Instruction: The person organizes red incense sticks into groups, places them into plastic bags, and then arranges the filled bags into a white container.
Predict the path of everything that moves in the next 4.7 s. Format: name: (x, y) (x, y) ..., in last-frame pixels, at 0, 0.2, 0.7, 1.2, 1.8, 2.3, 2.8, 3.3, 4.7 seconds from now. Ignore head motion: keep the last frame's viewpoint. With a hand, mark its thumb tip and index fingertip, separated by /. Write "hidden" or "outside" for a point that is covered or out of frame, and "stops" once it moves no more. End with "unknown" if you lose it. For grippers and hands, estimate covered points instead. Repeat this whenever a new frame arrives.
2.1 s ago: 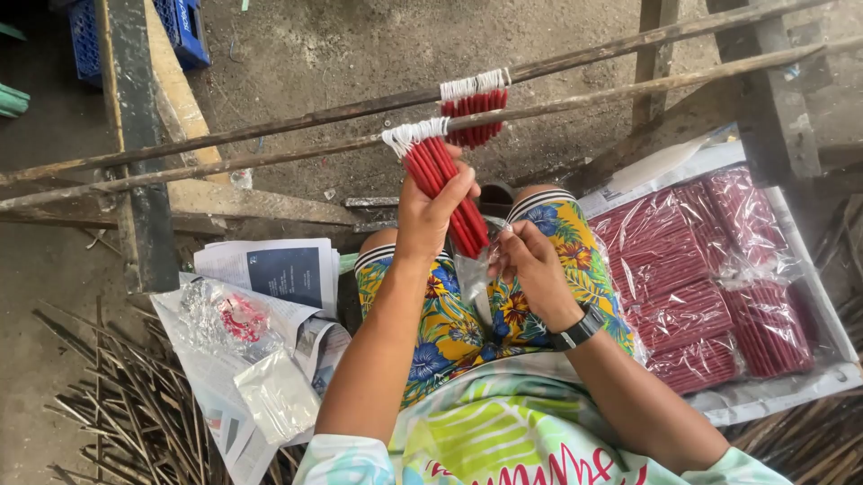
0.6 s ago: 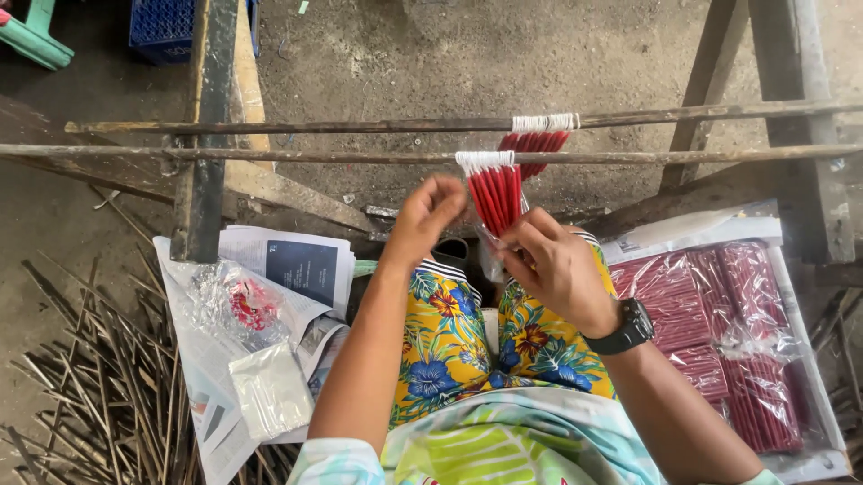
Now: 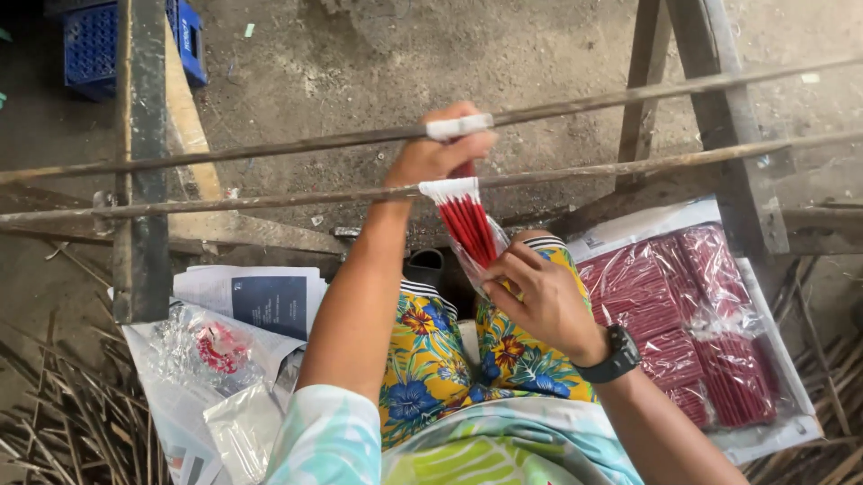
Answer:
bundle of red sticks with white loops: (465, 222) (472, 220) (483, 213) (489, 214) (495, 207) (500, 205) (515, 203) (492, 199) hidden
bundle of red sticks with white loops: (458, 151) (410, 193) (439, 252) (410, 209) (438, 211) (445, 214) (467, 206) (459, 218) hidden
clear plastic bag: (479, 256) (484, 258) (493, 251) (495, 252) (507, 252) (506, 255) (496, 259) (468, 258) hidden
long light wooden rod: (431, 189) (431, 189) (431, 189) (431, 189) (431, 189) (431, 189) (431, 189) (478, 185) outside
long dark wooden rod: (425, 131) (403, 158) (409, 170) (391, 120) (416, 146) (413, 156) (430, 162) (457, 159) outside
left hand: (496, 148)/(488, 143) (452, 178)/(441, 170) (467, 252)/(472, 232) (430, 193)/(424, 178) (454, 188)/(434, 173) (465, 195)/(448, 191) (493, 260)/(469, 232) (369, 190)/(367, 167) outside
right hand: (483, 281)/(488, 277) (494, 278)/(497, 267) (489, 277)/(500, 271) (493, 291)/(484, 275) (483, 320)/(474, 270) (514, 302)/(498, 291) (503, 270)/(508, 264) (482, 231)/(479, 228) outside

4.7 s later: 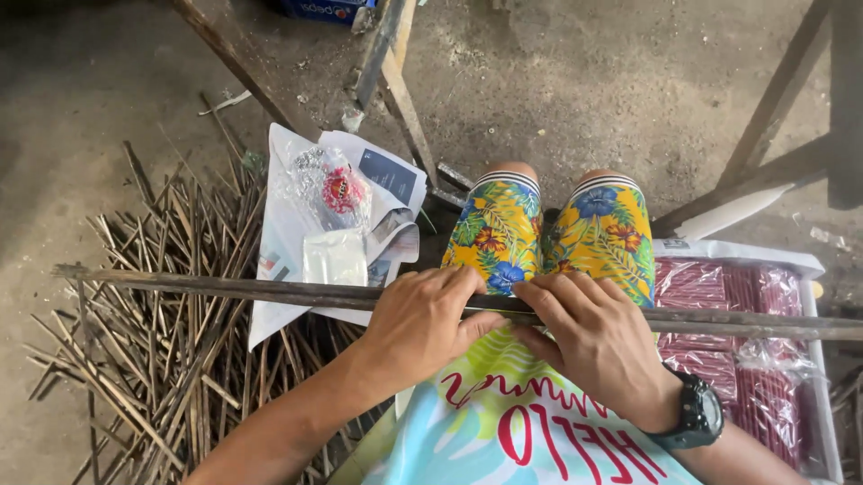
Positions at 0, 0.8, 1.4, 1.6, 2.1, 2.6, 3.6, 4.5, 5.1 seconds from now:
long light wooden rod: (485, 307) (505, 307) (495, 301) (496, 303) (513, 294) (515, 305) (508, 291) (521, 298) (522, 302)
long dark wooden rod: (465, 298) (442, 287) (431, 276) (436, 281) (440, 274) (445, 267) (448, 250) (454, 251) (280, 218)
left hand: (503, 322)/(475, 295) (454, 287)/(444, 282) (422, 273)/(406, 278) (449, 283)/(434, 278) (466, 280)/(450, 273) (483, 277)/(471, 267) (488, 259)/(469, 248) (471, 257)/(453, 240) outside
right hand: (509, 330)/(519, 287) (509, 309)/(509, 277) (535, 305)/(533, 281) (534, 311)/(527, 284) (551, 295)/(549, 277) (569, 305)/(551, 296) (569, 304)/(570, 295) (583, 303)/(577, 293) (617, 296)/(624, 287)

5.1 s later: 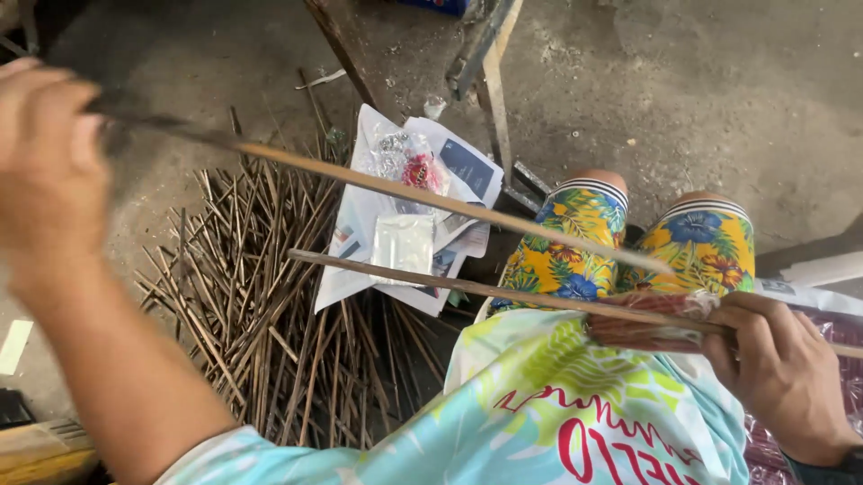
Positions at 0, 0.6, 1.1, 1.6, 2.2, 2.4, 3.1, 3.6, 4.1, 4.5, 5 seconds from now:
bundle of red sticks with white loops: (654, 323) (624, 307) (645, 315) (643, 304) (645, 277) (658, 283) (724, 277) (672, 278) (672, 269) (668, 273) (675, 280)
bundle of red sticks with white loops: (641, 327) (617, 309) (635, 316) (634, 305) (638, 276) (649, 284) (711, 277) (657, 273) (656, 264) (655, 273) (666, 275)
clear plastic bag: (654, 323) (623, 307) (649, 312) (651, 302) (642, 275) (656, 281) (725, 275) (665, 263) (671, 260) (663, 271) (669, 276)
long light wooden rod: (607, 310) (546, 258) (458, 240) (269, 86) hidden hidden hidden hidden hidden hidden hidden
left hand: (133, 99)/(133, 82) (527, 274)/(526, 222) (315, 178)/(301, 196) (76, 286)/(101, 301) (623, 267)/(627, 252) (668, 270)/(667, 268) (712, 242)/(706, 239) (691, 251)/(685, 239) (706, 199)/(711, 200) (717, 222)/(705, 215) (682, 261)/(678, 220)
right hand: (715, 324)/(727, 315) (639, 298)/(648, 289) (697, 315)/(706, 302) (687, 300)/(700, 284) (628, 292)/(639, 252) (658, 277)/(660, 248) (756, 313)/(766, 297) (637, 285)/(658, 245) (646, 286)/(647, 303) (634, 297)/(626, 298) (619, 298)/(637, 266)

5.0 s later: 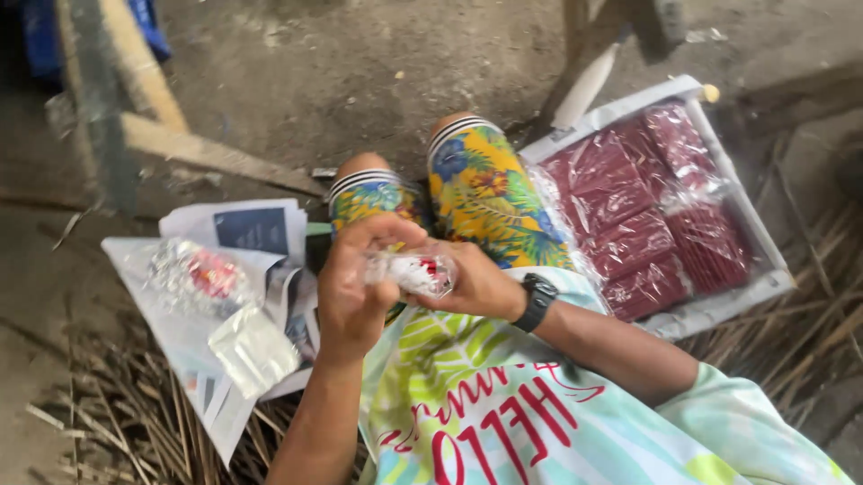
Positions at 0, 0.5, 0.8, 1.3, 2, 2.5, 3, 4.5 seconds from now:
bundle of red sticks with white loops: (421, 273) (563, 197) (695, 251) (655, 285) (646, 282) stops
bundle of red sticks with white loops: (413, 273) (555, 197) (691, 248) (652, 279) (643, 277) stops
clear plastic bag: (415, 272) (568, 183) (707, 234) (652, 283) (644, 280) stops
left hand: (394, 276)/(384, 219) (357, 212)/(355, 189) (381, 231)/(389, 230) (392, 245)/(400, 244) (416, 254)/(422, 252) (415, 252)/(420, 251) (415, 249)/(419, 250) (397, 217)/(396, 217)
right hand: (411, 302)/(406, 259) (584, 207)/(539, 196) (717, 233)/(703, 222) (629, 337)/(617, 310) (627, 285)/(668, 266) (618, 295)/(657, 272) (600, 310)/(623, 281) (651, 203)/(686, 181)

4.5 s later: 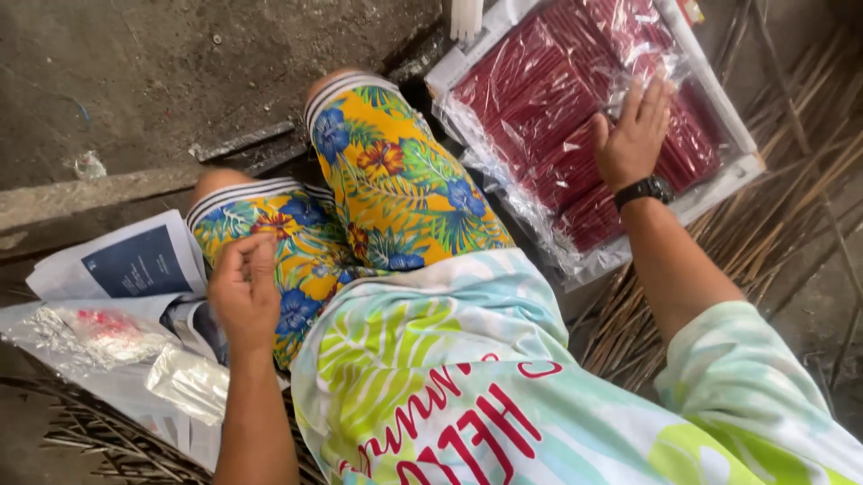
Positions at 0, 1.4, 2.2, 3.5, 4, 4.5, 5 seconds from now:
left hand: (264, 245)/(268, 239) (276, 189)/(268, 186) (273, 187)/(266, 184) (99, 96)/(77, 74) outside outside outside
right hand: (598, 112)/(639, 74) (551, 31)/outside (570, 27)/outside (366, 128)/(355, 93) (267, 240)/(254, 215) (270, 241)/(261, 215) (295, 229)/(284, 200)

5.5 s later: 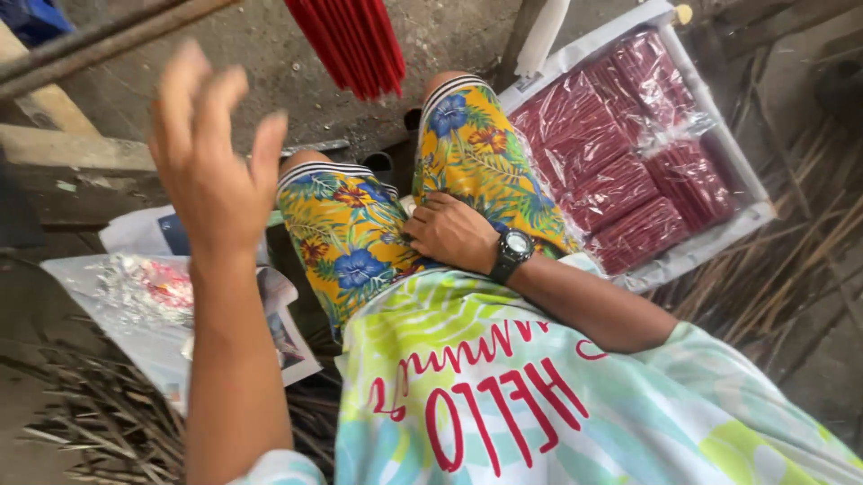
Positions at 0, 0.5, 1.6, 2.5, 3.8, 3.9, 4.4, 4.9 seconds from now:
clear plastic bag: hidden (229, 354) (239, 342) (104, 342) (231, 282) (212, 262) (309, 226) (360, 208)
left hand: (275, 113)/(231, 77) (163, 350)/(164, 352) (249, 337)/(241, 345) (5, 361)/(14, 355) (23, 303)/(95, 315) (1, 296)/(70, 299) (429, 265)/(384, 244) (346, 216)/(344, 228)
right hand: (408, 242)/(410, 230) (407, 243)/(407, 227) (407, 248)/(407, 245) (408, 253)/(407, 239) (365, 263)/(363, 266) (377, 246)/(376, 249) (378, 197)/(386, 210) (408, 216)/(400, 174)

